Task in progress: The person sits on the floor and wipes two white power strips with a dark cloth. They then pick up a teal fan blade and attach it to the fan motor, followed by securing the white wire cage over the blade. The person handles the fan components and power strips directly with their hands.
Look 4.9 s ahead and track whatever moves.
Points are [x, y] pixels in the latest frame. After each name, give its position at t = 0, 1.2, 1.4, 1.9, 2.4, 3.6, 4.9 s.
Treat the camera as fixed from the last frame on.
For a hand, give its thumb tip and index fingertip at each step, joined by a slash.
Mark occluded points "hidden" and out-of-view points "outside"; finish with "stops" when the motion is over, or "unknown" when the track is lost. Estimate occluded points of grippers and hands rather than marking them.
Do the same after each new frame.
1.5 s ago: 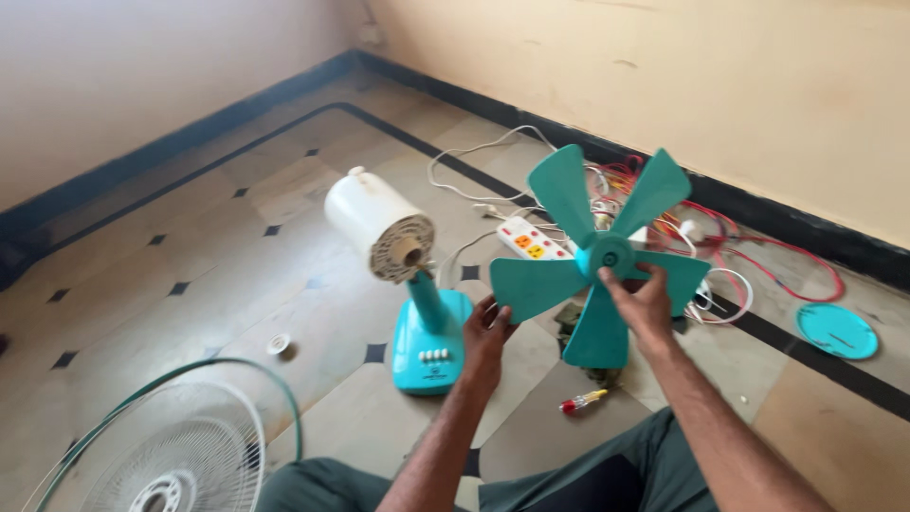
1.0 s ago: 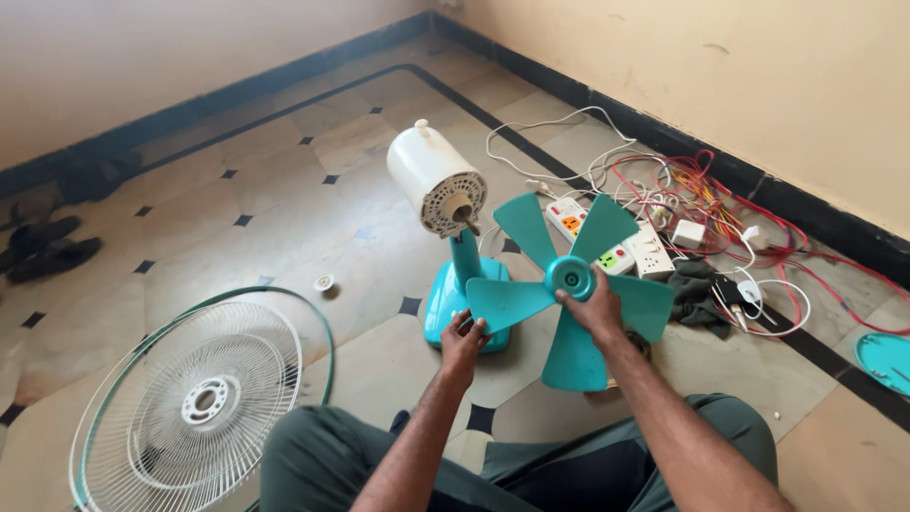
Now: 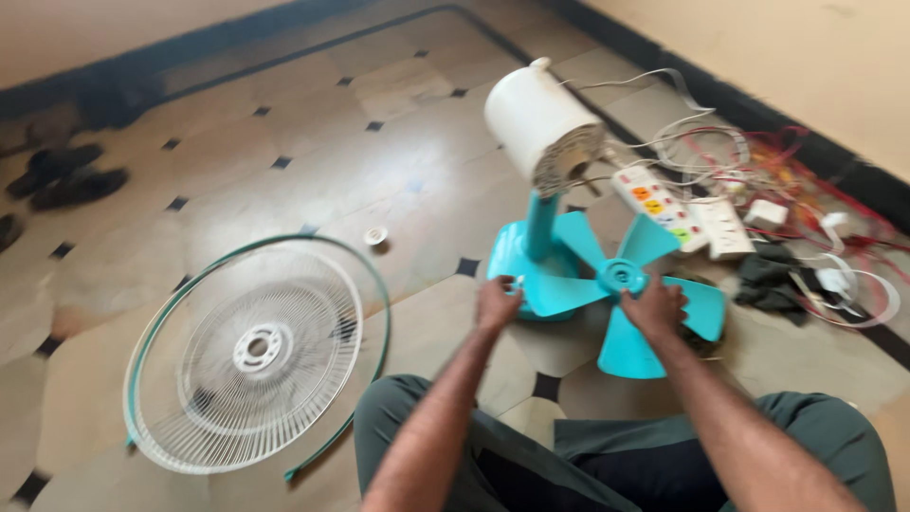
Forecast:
white wire rear fan cage: [257, 347] [270, 354] [276, 354] [275, 335] [275, 314] [579, 188] [577, 167]
left hand: [519, 291]/[509, 280] [355, 320]/[349, 320] [368, 320]/[354, 317] [364, 315]/[363, 311] [366, 294]/[361, 294] [423, 261]/[418, 243] [449, 238]/[443, 229]
right hand: [622, 294]/[650, 272] [595, 302]/[600, 284] [589, 300]/[594, 286] [449, 297]/[445, 290] [364, 277]/[366, 299] [770, 202]/[743, 189] [693, 175]/[674, 166]

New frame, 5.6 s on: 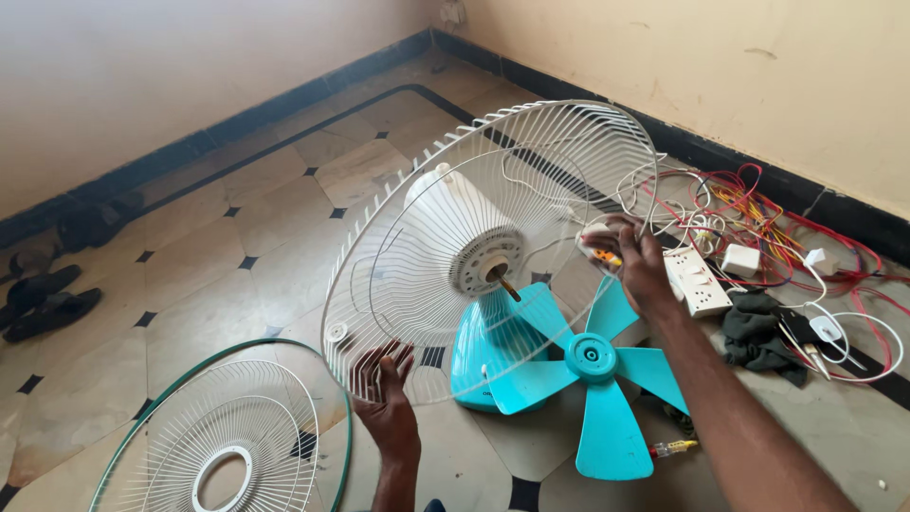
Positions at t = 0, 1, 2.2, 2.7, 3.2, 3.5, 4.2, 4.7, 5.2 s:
left hand: [386, 359]/[384, 348] [429, 377]/[410, 373] [375, 354]/[369, 342] [341, 270]/[326, 250] [371, 332]/[325, 314] [286, 297]/[303, 244] [456, 223]/[439, 167] stops
right hand: [625, 224]/[609, 217] [606, 127]/[599, 114] [478, 271]/[506, 255] [472, 269]/[507, 258] [474, 276]/[501, 252] [475, 277]/[499, 254] [479, 277]/[505, 241] [481, 269]/[516, 239] [485, 270]/[519, 244]

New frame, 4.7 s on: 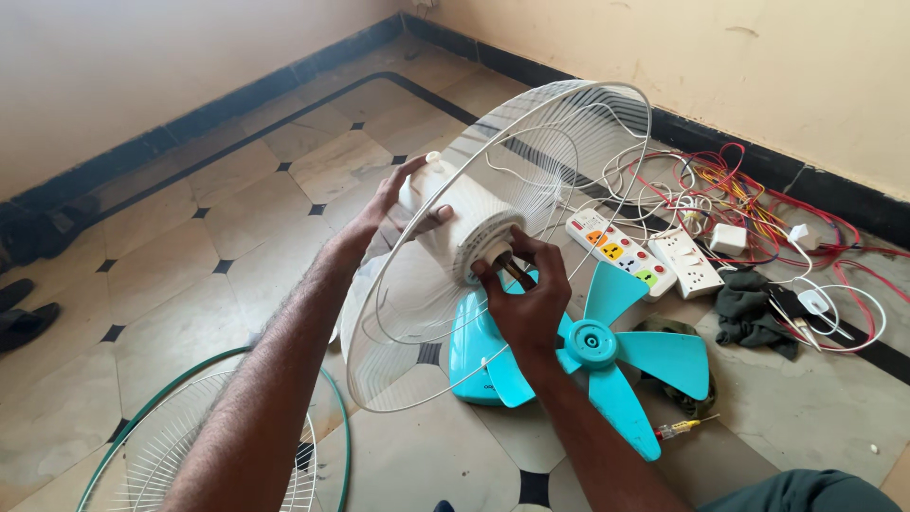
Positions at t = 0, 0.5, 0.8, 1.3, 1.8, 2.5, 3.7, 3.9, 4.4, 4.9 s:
left hand: [445, 219]/[425, 158] [444, 222]/[425, 157] [446, 224]/[425, 160] [313, 305]/[306, 292] [466, 390]/[450, 385] [537, 388]/[535, 379] [558, 402]/[560, 395] [552, 396]/[554, 389] [420, 373]/[424, 380] [451, 222]/[439, 169]
right hand: [474, 264]/[510, 230] [478, 265]/[512, 234] [476, 270]/[505, 245] [488, 298]/[518, 252] [575, 315]/[585, 298] [609, 353]/[605, 338] [576, 349]/[582, 323] [539, 312]/[555, 285] [473, 280]/[514, 235] [476, 280]/[503, 242]

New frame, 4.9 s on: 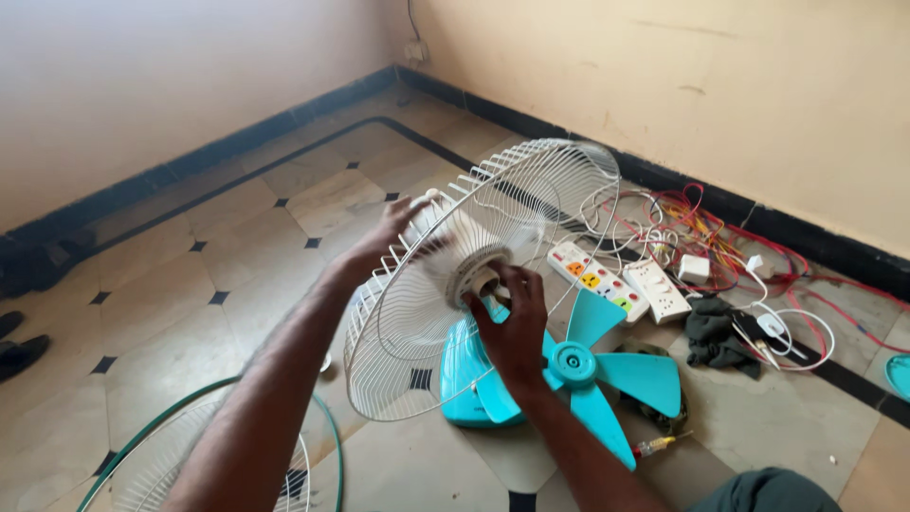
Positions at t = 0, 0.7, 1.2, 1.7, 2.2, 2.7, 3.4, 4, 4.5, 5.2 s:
teal fan blade: [572, 363] [572, 363] [572, 363] [572, 363] [572, 363] [572, 363] [572, 363] [572, 363] [567, 355] [702, 336]
left hand: [446, 247]/[436, 201] [466, 252]/[461, 213] [476, 253]/[472, 209] [441, 255]/[467, 210] [454, 265]/[456, 211] [325, 365]/[328, 358] [510, 403]/[513, 394] [497, 420]/[499, 424] [515, 444]/[506, 438] [598, 466]/[597, 455]
right hand: [467, 297]/[491, 264] [484, 301]/[490, 274] [476, 298]/[491, 270] [480, 282]/[502, 276] [478, 283]/[502, 271] [488, 313]/[494, 272] [570, 364]/[569, 350] [494, 405]/[490, 393] [537, 412]/[549, 384] [697, 392]/[732, 348]

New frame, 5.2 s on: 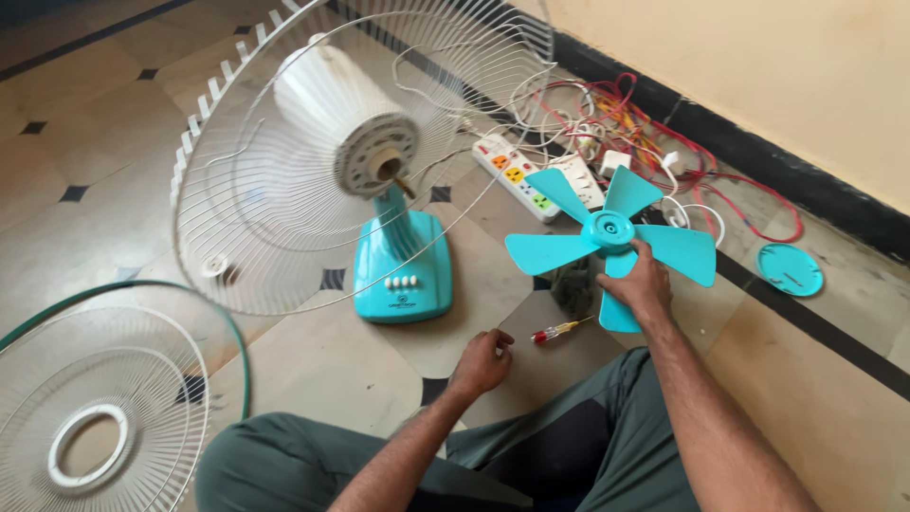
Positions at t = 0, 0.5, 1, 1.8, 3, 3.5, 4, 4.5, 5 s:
teal fan blade: [610, 229] [575, 241] [549, 244] [534, 245] [496, 253] [526, 241] [576, 208] [705, 255] [739, 309]
olive green cloth: [573, 287] [573, 287] [573, 287] [573, 287] [573, 287] [573, 287] [573, 287] [573, 287] [552, 258]
red and yellow screwdriver: [556, 331] [555, 330] [564, 332] [575, 335] stops
left hand: [507, 351]/[507, 342] [532, 323]/[515, 309] [553, 350]/[551, 336] [527, 333]/[521, 313] [427, 341]/[417, 333] [413, 263]/[371, 249] [403, 235]/[366, 224] [546, 292]/[526, 258] [548, 294]/[537, 260]
right hand: [599, 281]/[635, 240] [571, 299]/[597, 247] [540, 301]/[557, 251] [555, 282]/[563, 257] [477, 302]/[483, 276] [479, 319]/[461, 264] [541, 243]/[511, 229] [659, 249]/[648, 221] [670, 308]/[663, 258]

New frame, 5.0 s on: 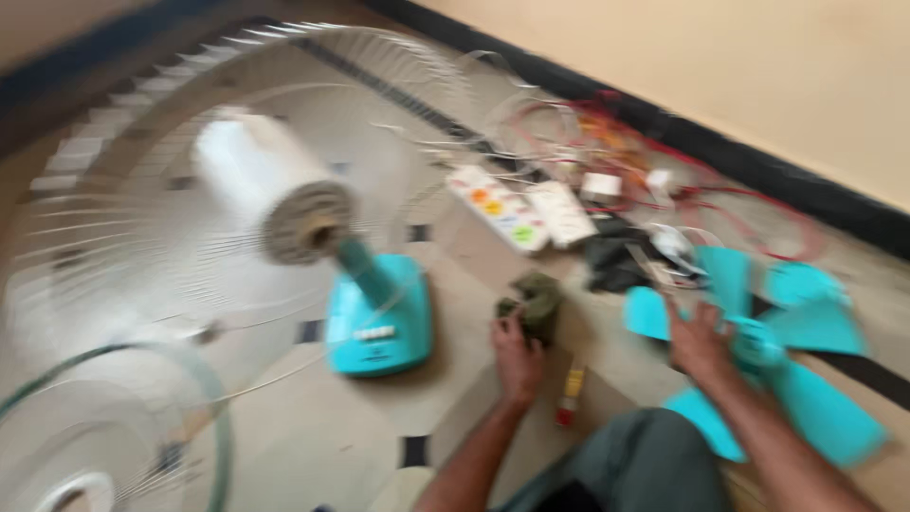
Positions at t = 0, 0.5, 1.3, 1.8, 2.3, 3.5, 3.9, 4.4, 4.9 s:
white power strip with colored sockets: [498, 208] [498, 208] [498, 208] [498, 208] [498, 208] [500, 204] [490, 206] [483, 246] [519, 246]
plain white power strip: [560, 213] [560, 213] [560, 213] [560, 213] [560, 213] [560, 213] [565, 203] [567, 235] [582, 251]
olive green cloth: [532, 306] [510, 316] [505, 309] [524, 317] [543, 337] [557, 306] stops
dark grey cloth: [614, 256] [614, 256] [614, 256] [614, 256] [614, 256] [647, 235] stops
left hand: [534, 343]/[520, 306] [490, 354]/[461, 322] [441, 361]/[396, 329] [493, 364]/[462, 328] [532, 360]/[511, 324] [550, 240]/[535, 211] [530, 239]/[515, 221] [508, 279]/[482, 260] [551, 291]/[527, 262]
right hand: [677, 345]/[663, 290] [329, 297]/[339, 257] [489, 350]/[490, 309] [520, 318]/[537, 302] [583, 300]/[588, 285] [587, 261]/[595, 239] [563, 232]/[580, 207] [569, 265]/[584, 237] [573, 287]/[592, 254]

